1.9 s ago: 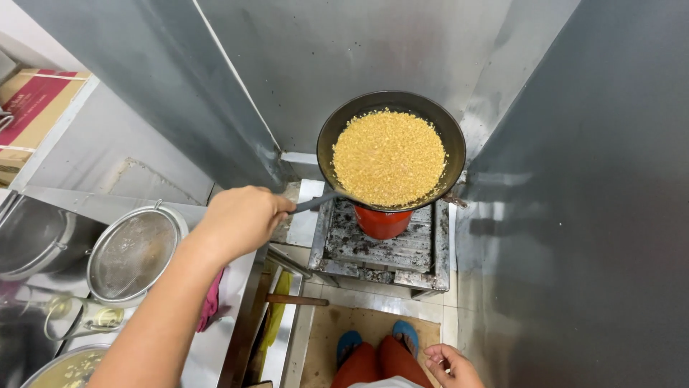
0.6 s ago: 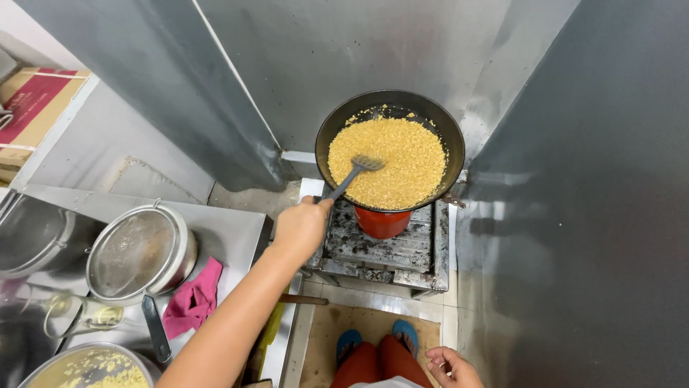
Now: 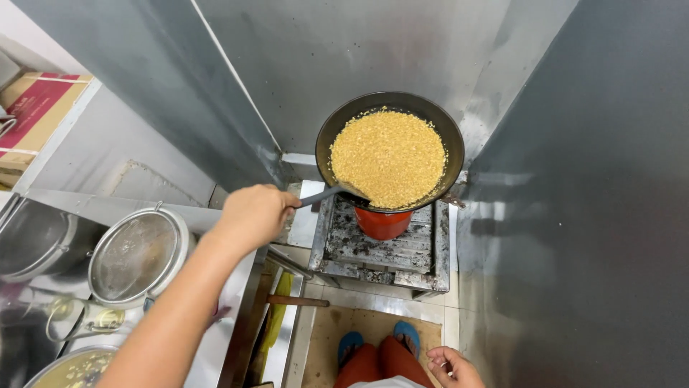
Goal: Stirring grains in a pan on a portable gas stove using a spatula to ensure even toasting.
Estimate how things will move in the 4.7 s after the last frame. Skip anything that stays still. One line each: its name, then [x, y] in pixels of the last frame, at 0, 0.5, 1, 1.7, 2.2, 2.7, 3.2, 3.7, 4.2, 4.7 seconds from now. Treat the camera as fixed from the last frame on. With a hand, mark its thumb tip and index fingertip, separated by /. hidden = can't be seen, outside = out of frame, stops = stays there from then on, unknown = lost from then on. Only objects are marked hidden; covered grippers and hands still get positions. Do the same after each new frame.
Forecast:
gray slotted spatula: [332, 192] [368, 141] [367, 169] [337, 202] [374, 158] [368, 159] [326, 182] [329, 156] [349, 190] [359, 183]
left hand: [292, 206]/[300, 208] [339, 172]/[344, 167] [332, 210]/[347, 193] [297, 218]/[304, 217] [349, 189]/[352, 182] [332, 200]/[347, 186] [287, 205]/[294, 203] [299, 181]/[304, 178] [318, 198]/[329, 200] [335, 210]/[333, 201]

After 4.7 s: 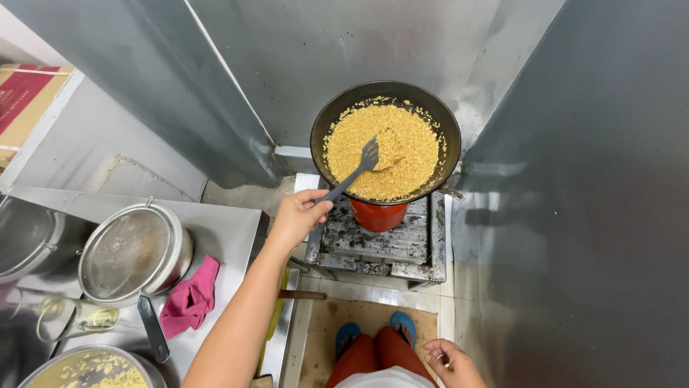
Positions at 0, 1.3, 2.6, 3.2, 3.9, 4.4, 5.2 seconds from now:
gray slotted spatula: [355, 175] [360, 173] [371, 107] [395, 133] [308, 152] [322, 134] [315, 145]
left hand: [331, 203]/[330, 194] [331, 198]/[333, 191] [337, 120]/[341, 115] [347, 139]/[358, 132] [229, 138]/[270, 144] [267, 128]/[287, 135] [237, 130]/[275, 134]

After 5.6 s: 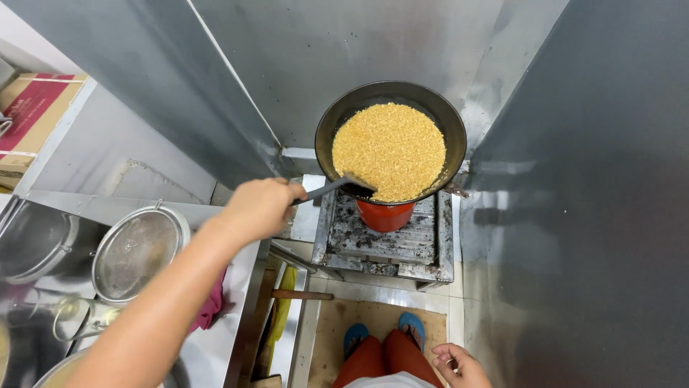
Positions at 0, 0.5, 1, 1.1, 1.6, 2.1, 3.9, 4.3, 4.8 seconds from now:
gray slotted spatula: [334, 185] [333, 174] [374, 184] [375, 170] [361, 127] [354, 175] [385, 117] [390, 151] [325, 157]
left hand: [281, 206]/[304, 201] [289, 197]/[302, 188] [335, 216]/[348, 203] [341, 208]/[350, 193] [337, 169]/[346, 155] [312, 216]/[331, 199] [355, 142]/[357, 133] [352, 163]/[357, 156] [276, 163]/[290, 158]

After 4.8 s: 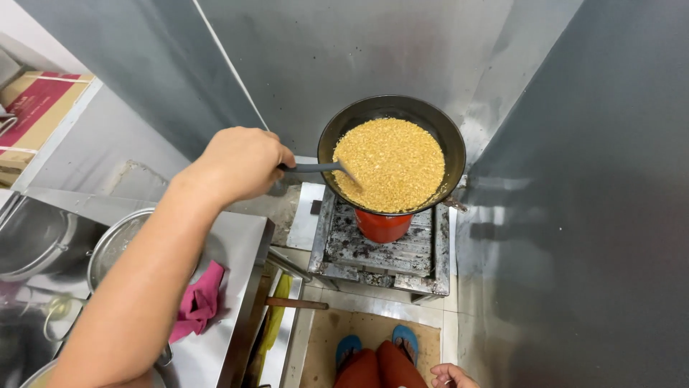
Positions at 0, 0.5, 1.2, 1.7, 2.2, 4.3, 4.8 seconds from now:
gray slotted spatula: [327, 167] [330, 161] [328, 137] [321, 169] [347, 179] [386, 181] [386, 187]
left hand: [279, 171]/[292, 167] [285, 167]/[296, 166] [276, 131]/[297, 139] [266, 165]/[281, 163] [300, 193]/[309, 191] [355, 219]/[361, 209] [349, 219]/[357, 212]

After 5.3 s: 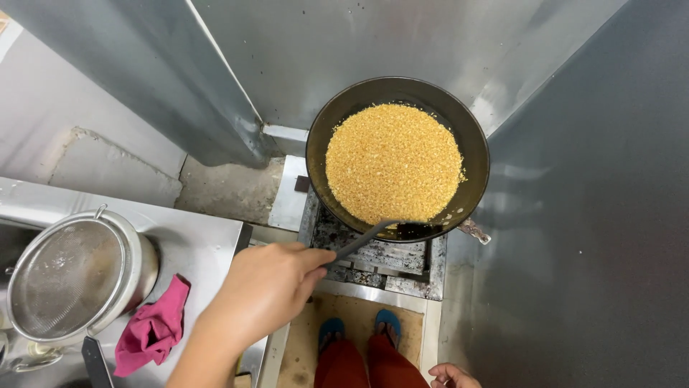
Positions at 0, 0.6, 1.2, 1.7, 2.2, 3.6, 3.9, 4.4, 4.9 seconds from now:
gray slotted spatula: [372, 232] [339, 155] [336, 176] [367, 182] [334, 190] [343, 191] [344, 203] [358, 166] [366, 183]
left hand: [318, 270]/[331, 256] [305, 211]/[310, 194] [301, 198]/[312, 197] [325, 222]/[329, 207] [297, 212]/[308, 215] [318, 215]/[317, 207] [312, 219]/[318, 217] [326, 203]/[325, 188] [334, 199]/[334, 190]

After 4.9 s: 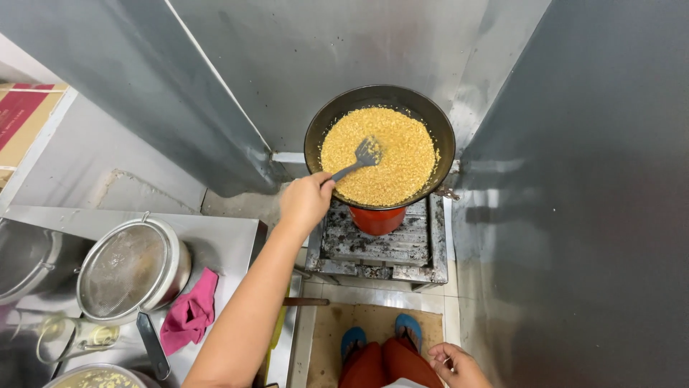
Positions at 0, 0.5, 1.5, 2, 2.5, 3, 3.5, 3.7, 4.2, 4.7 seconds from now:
gray slotted spatula: [354, 167] [336, 187] [355, 167] [364, 162] [352, 180] [373, 172] [340, 176] [326, 143] [318, 168] [322, 170]
left hand: [329, 181]/[330, 177] [309, 197]/[309, 193] [332, 182]/[332, 179] [333, 199]/[335, 188] [322, 198]/[322, 191] [343, 191]/[344, 183] [319, 194]/[318, 186] [302, 178]/[302, 172] [290, 175]/[290, 186] [302, 149]/[296, 150]
right hand: [433, 363]/[430, 356] [432, 363]/[429, 357] [436, 367]/[433, 360] [434, 365]/[431, 359] [433, 365]/[430, 359] [428, 352]/[426, 345] [442, 292]/[438, 280] [452, 249]/[451, 241] [469, 218]/[471, 209] [467, 212]/[469, 203]

